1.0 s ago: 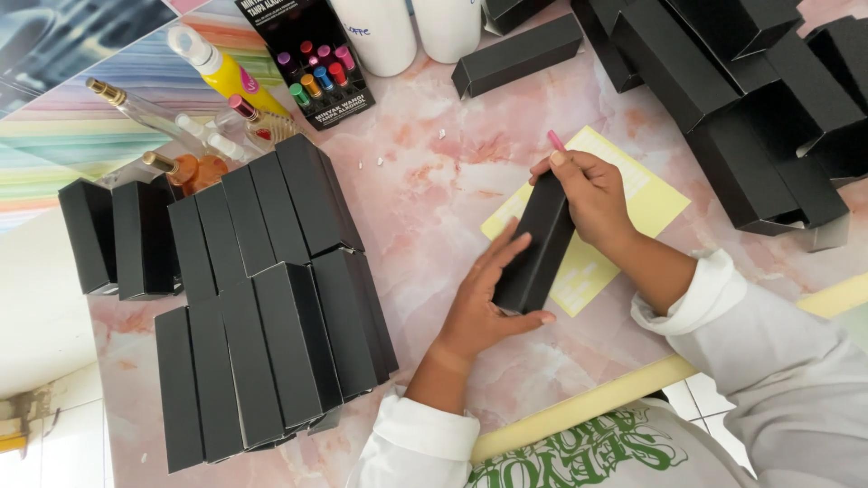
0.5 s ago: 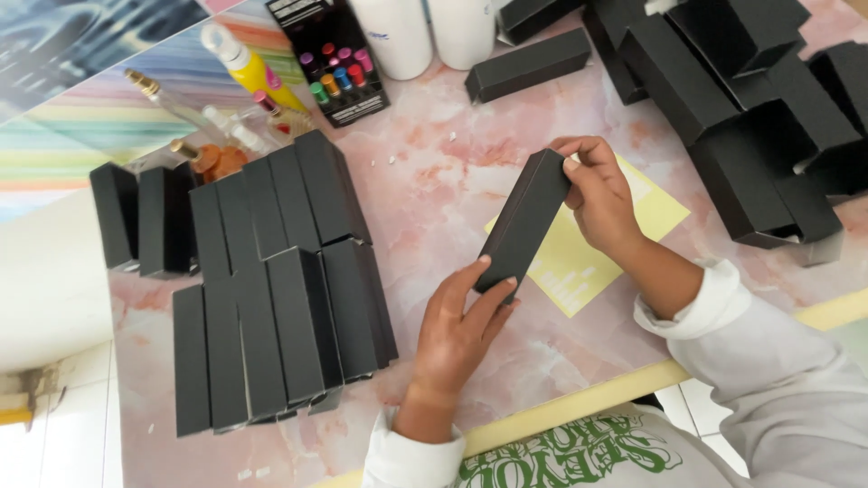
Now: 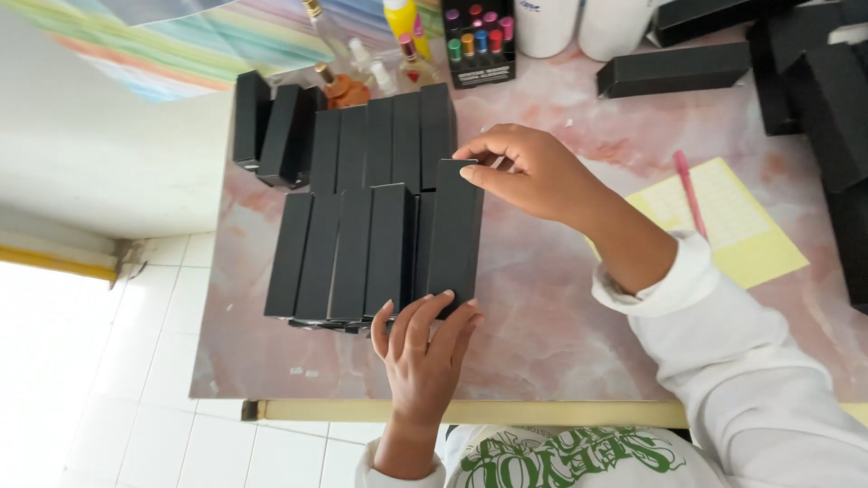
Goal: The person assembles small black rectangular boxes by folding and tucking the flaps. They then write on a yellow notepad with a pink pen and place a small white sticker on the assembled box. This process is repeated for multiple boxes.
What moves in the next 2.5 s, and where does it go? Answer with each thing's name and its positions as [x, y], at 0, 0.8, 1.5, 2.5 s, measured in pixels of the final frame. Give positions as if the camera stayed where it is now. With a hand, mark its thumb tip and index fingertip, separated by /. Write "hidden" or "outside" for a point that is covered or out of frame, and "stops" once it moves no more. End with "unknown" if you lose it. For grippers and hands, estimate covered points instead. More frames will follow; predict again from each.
long black rectangular box: [454, 235] [426, 248] stops
left hand: [479, 312]/[472, 310] [467, 304]/[441, 282] [467, 301]/[433, 275] [598, 204]/[584, 172]
right hand: [466, 171]/[455, 164] [448, 187]/[431, 170] [447, 194]/[431, 176] [604, 195]/[589, 187]

